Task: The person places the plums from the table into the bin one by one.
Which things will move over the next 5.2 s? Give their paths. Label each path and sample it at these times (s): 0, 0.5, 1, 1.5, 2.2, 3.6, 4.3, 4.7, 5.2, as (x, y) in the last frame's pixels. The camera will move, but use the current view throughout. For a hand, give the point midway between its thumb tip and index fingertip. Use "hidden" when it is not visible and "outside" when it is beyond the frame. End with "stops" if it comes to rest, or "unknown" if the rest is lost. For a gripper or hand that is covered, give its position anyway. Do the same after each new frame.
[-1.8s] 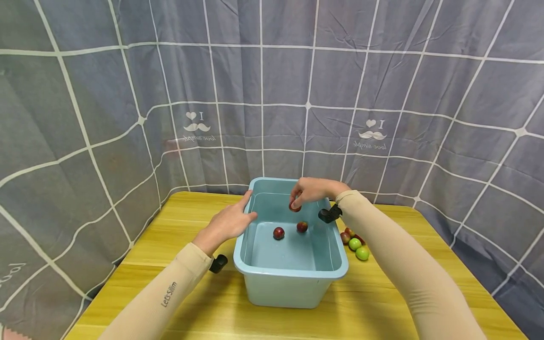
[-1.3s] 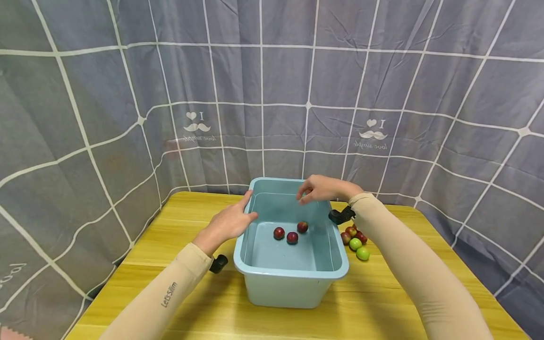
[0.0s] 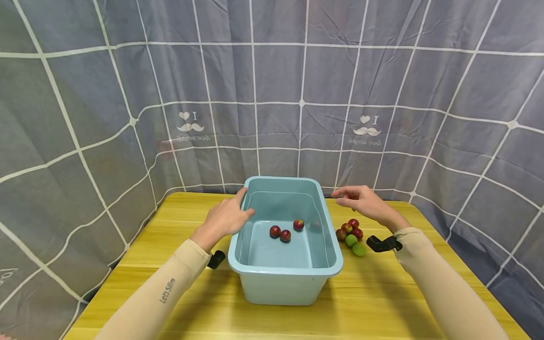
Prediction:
right hand: (332, 200) (349, 208) (356, 223) (361, 236) (360, 244) (357, 248) (359, 246) (360, 246) (361, 240)

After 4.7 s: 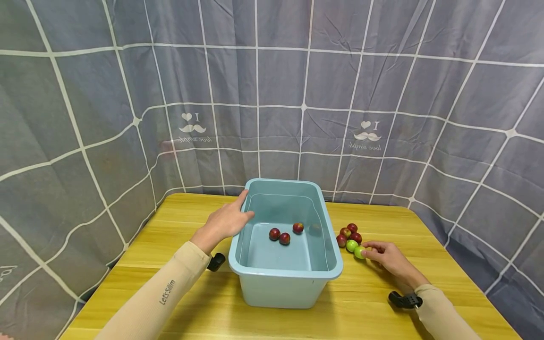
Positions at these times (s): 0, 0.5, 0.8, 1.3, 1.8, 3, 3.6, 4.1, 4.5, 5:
green plum: (360, 252) (360, 247) (360, 241) (357, 227) (348, 217) (308, 198) (287, 203) (276, 205) (274, 243) (274, 243)
right hand: (360, 250) (361, 244) (360, 238) (357, 226) (348, 215) (306, 197) (284, 202) (271, 206) (270, 205) (286, 205)

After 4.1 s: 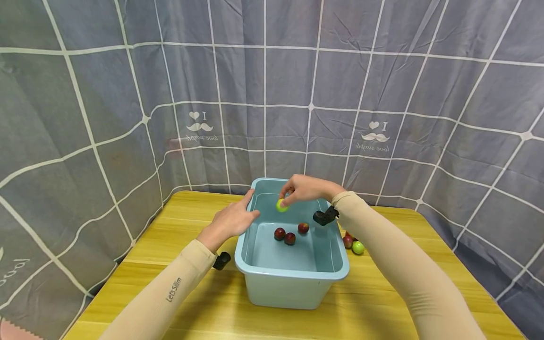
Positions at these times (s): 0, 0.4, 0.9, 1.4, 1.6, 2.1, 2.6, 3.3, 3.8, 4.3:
green plum: (282, 205) (280, 243) stops
right hand: (277, 206) (276, 205) (292, 206) (310, 205) (318, 205) (339, 206) (351, 212) (359, 223) (362, 230) (365, 234)

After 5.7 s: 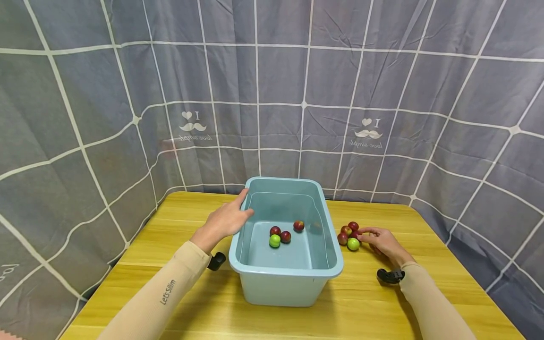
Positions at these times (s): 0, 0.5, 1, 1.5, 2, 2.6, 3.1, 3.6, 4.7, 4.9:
dark red plum: (357, 235) (357, 235) (360, 234) (362, 230) (361, 218) (348, 203) (327, 198) (311, 196) (292, 197) (292, 198)
right hand: (356, 235) (357, 235) (359, 234) (362, 229) (360, 218) (347, 203) (325, 197) (308, 196) (288, 198) (288, 199)

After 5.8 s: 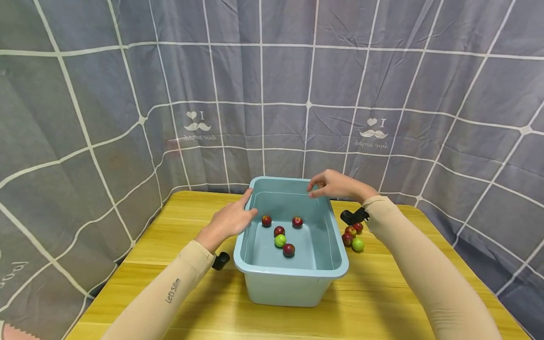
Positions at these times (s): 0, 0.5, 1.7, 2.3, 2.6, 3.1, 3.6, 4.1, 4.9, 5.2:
right hand: (305, 195) (327, 197) (356, 210) (358, 217) (358, 220) (357, 223) (355, 226) (357, 226) (361, 224) (363, 220)

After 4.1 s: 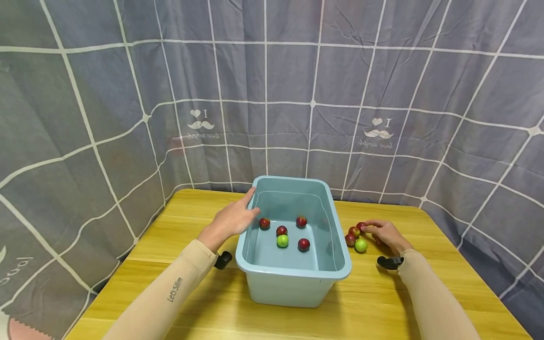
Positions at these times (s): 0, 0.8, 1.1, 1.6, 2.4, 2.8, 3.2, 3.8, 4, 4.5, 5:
red plum: (361, 227) (365, 226) (367, 221) (366, 213) (357, 200) (349, 195) (339, 193) (326, 195) (319, 197) (309, 201) (305, 203)
right hand: (360, 227) (364, 225) (366, 221) (365, 213) (355, 201) (347, 195) (337, 194) (323, 195) (316, 197) (306, 201) (301, 205)

